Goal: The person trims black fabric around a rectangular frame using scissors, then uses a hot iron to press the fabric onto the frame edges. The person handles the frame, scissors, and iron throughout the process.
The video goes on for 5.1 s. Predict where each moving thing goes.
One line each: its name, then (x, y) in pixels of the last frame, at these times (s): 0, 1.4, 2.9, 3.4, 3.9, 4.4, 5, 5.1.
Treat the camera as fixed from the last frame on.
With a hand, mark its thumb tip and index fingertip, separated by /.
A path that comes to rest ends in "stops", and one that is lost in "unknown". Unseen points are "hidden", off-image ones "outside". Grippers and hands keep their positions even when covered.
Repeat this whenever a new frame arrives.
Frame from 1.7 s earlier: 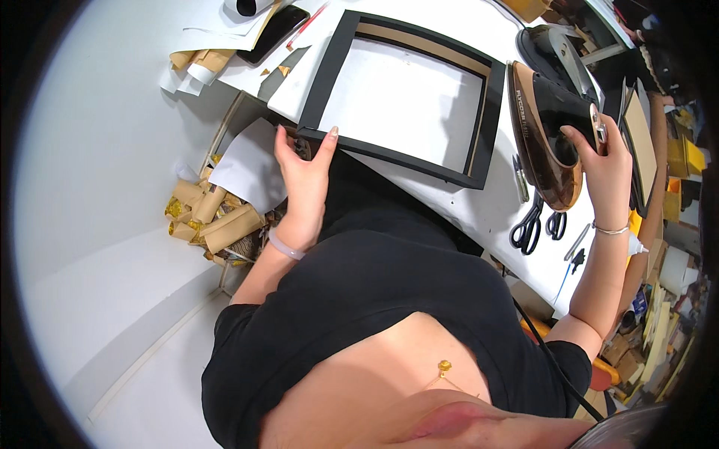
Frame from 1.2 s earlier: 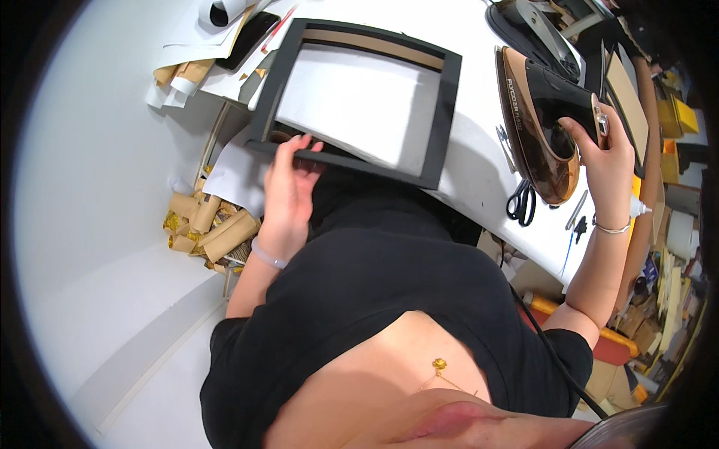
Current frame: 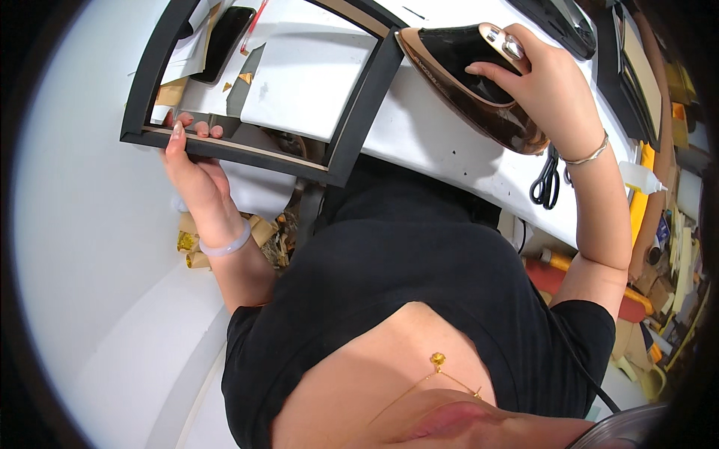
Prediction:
black fabric-covered rectangular frame: (264, 81) (236, 114) (245, 50) (253, 81) (250, 64) (241, 83) (265, 68) (250, 69)
black and bronze iron: (472, 84) (370, 190) (450, 56) (409, 68) (438, 92) (399, 95) (394, 86) (413, 105)
left hand: (178, 130)/(176, 113) (178, 128)/(174, 122) (187, 114)/(150, 103) (282, 130)/(205, 118) (202, 118)/(172, 98) (214, 124)/(192, 119) (237, 121)/(195, 114) (202, 123)/(181, 120)
right hand: (477, 69)/(507, 48) (373, 174)/(404, 149) (446, 35)/(473, 23) (397, 26)/(416, 23) (438, 64)/(471, 58) (400, 60)/(423, 52) (388, 50)/(406, 47) (409, 75)/(431, 67)

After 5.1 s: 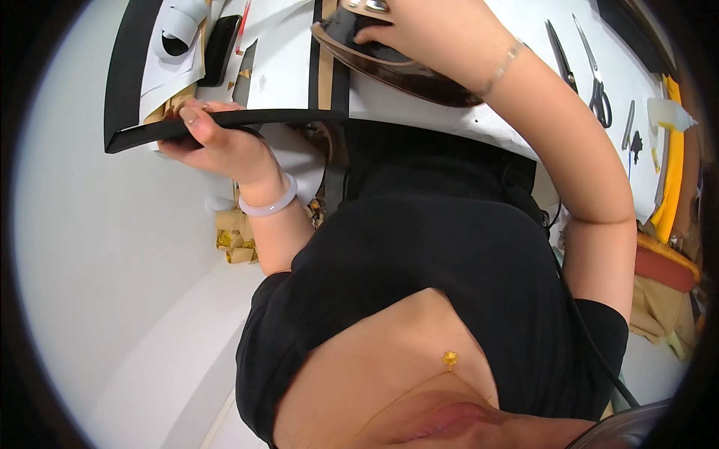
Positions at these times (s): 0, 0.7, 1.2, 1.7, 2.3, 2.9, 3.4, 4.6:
black fabric-covered rectangular frame: (227, 58) (224, 81) (230, 74) (218, 82) (265, 16) outside (302, 20) (324, 67)
black and bronze iron: (391, 54) (313, 63) (401, 86) (342, 91) (346, 71) (598, 106) (635, 119) (634, 137)
left hand: (190, 108)/(180, 114) (287, 82)/(205, 98) (190, 114)/(189, 116) (228, 112)/(194, 112) (356, 106)/(248, 96) outside (206, 5)/outside (132, 125)/outside
right hand: (375, 26)/(399, 15) (304, 35)/(309, 35) (408, 71)/(436, 53) (347, 72)/(359, 57) (342, 75)/(350, 45) (614, 115)/(649, 104) (656, 145)/(683, 137) (661, 171)/(682, 152)

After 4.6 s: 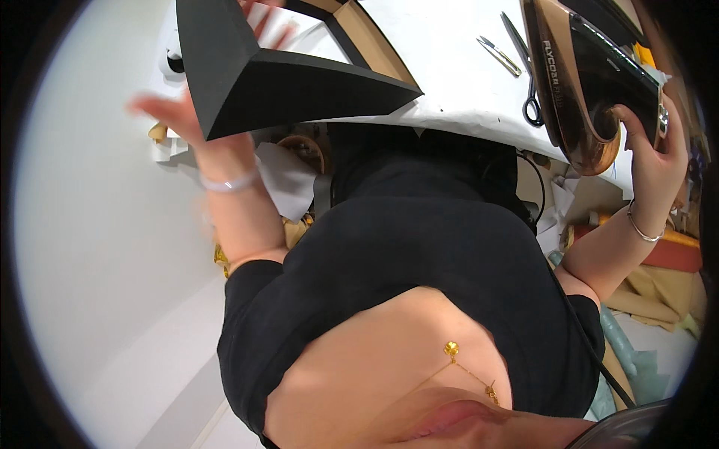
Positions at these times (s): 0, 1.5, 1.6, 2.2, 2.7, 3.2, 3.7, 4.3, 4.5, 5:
black fabric-covered rectangular frame: (286, 65) (323, 32) (321, 33) (236, 29) (278, 41) (274, 50) (234, 109) (249, 117) stops
black and bronze iron: (590, 84) (495, 40) (494, 39) (531, 16) (523, 25) (503, 14) outside (342, 8) (326, 8) (286, 34)
left hand: (142, 104)/(223, 5) outside outside (294, 64)/(285, 29) (320, 110)/(309, 75) outside (135, 126)/(155, 110) (162, 130)/(183, 116) stops
right hand: (626, 109)/(641, 81) (545, 22)/(546, 25) (543, 21)/(545, 23) (580, 0)/(578, 17) (563, 13)/(564, 24) (541, 1)/(542, 13) outside outside outside (256, 6)/outside

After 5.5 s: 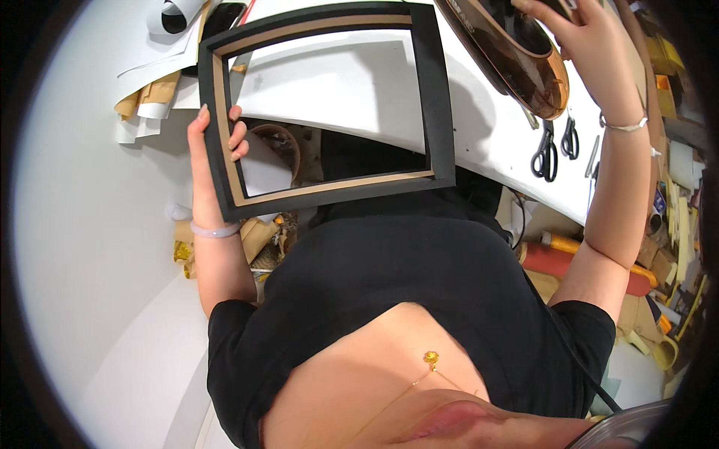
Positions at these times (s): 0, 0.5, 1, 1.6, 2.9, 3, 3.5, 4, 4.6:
black fabric-covered rectangular frame: (326, 109) (344, 114) (316, 117) (305, 114) (333, 133) (332, 129) (342, 121) (281, 49) (255, 57)
black and bronze iron: (511, 47) (503, 53) (448, 40) (432, 74) (427, 149) (438, 146) (484, 163) (528, 89) (472, 53)
left hand: (203, 112)/(225, 101) (229, 118)/(246, 112) (220, 118)/(233, 106) (215, 114)/(232, 100) (228, 142)/(249, 123) (229, 141)/(249, 122) (222, 143)/(238, 121) (148, 1)/outside (134, 25)/(155, 9)
right hand: (518, 2)/outside (498, 25)/(525, 16) (427, 18)/outside (413, 58)/(435, 29) (437, 129)/(463, 101) (451, 125)/(476, 95) (495, 161)/(517, 125) (533, 74)/(553, 51) (473, 33)/(496, 22)

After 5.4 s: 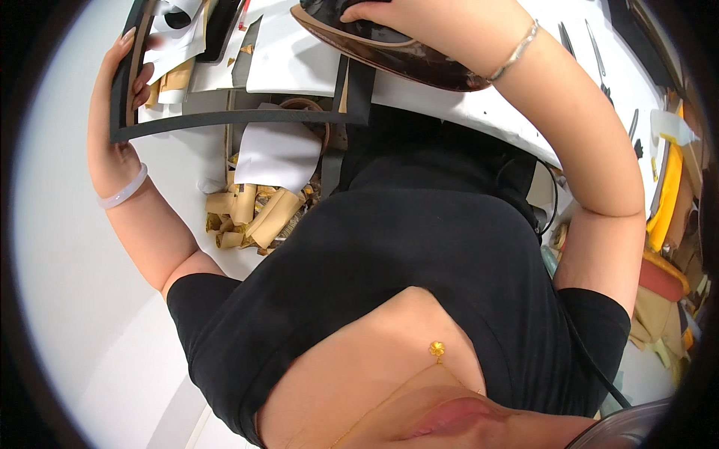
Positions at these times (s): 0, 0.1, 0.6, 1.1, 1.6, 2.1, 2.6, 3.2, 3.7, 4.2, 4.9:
black fabric-covered rectangular frame: (242, 54) (241, 56) (229, 72) (220, 81) (247, 46) (244, 41) (259, 59) (253, 53) (245, 65) (232, 61) outside
black and bronze iron: (382, 39) (402, 55) (363, 98) (354, 97) (468, 51) (446, 17) (409, 32) (423, 40) (376, 67) (401, 70) (315, 32)
left hand: (129, 33)/(148, 29) (127, 39)/(147, 34) (125, 40)/(138, 32) (128, 33)/(150, 18) outside (155, 6)/outside outside (153, 126)/(207, 57) (133, 169)/(209, 70) (101, 171)/(150, 119) (158, 128)/(195, 63)
right hand: (370, 10)/outside (406, 26)/(435, 7) (375, 64)/(406, 37) (372, 64)/(395, 34) (464, 26)/(500, 12) outside outside outside (367, 26)/(383, 17) (401, 49)/(431, 35) (311, 49)/(309, 33)

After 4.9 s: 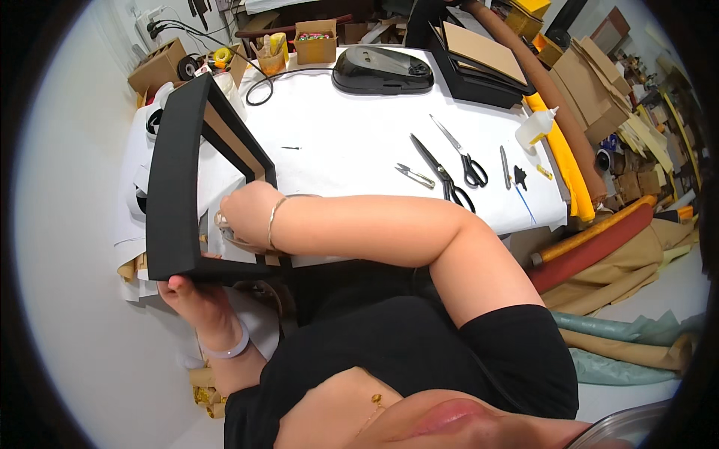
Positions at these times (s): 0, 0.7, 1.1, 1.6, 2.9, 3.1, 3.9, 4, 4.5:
black fabric-covered rectangular frame: (213, 180) (193, 256) (204, 247) (219, 183) (222, 191) (208, 194) (318, 192) (318, 195) (338, 224)
black and bronze iron: (247, 228) (296, 260) (274, 252) (342, 176) hidden hidden (419, 91) (419, 91) hidden
large black tailor scissors: (443, 174) (443, 174) (443, 174) (443, 174) (443, 174) (443, 174) (439, 176) (443, 176) (481, 196)
left hand: (165, 291)/(177, 250) (124, 304)/(151, 260) (159, 303)/(178, 247) (199, 293)/(203, 251) (296, 265)/(295, 245) (254, 274)/(249, 270) (340, 233)/(324, 217) (344, 234)/(330, 219) (368, 251)/(357, 232)
right hand: (245, 236)/(241, 224) (305, 246)/(311, 218) (266, 249)/(261, 226) (332, 174)/(334, 142) (412, 28)/(412, 23) (453, 111)/(454, 106) (448, 198)/(451, 193) (454, 192)/(450, 193) (493, 244)/(507, 218)

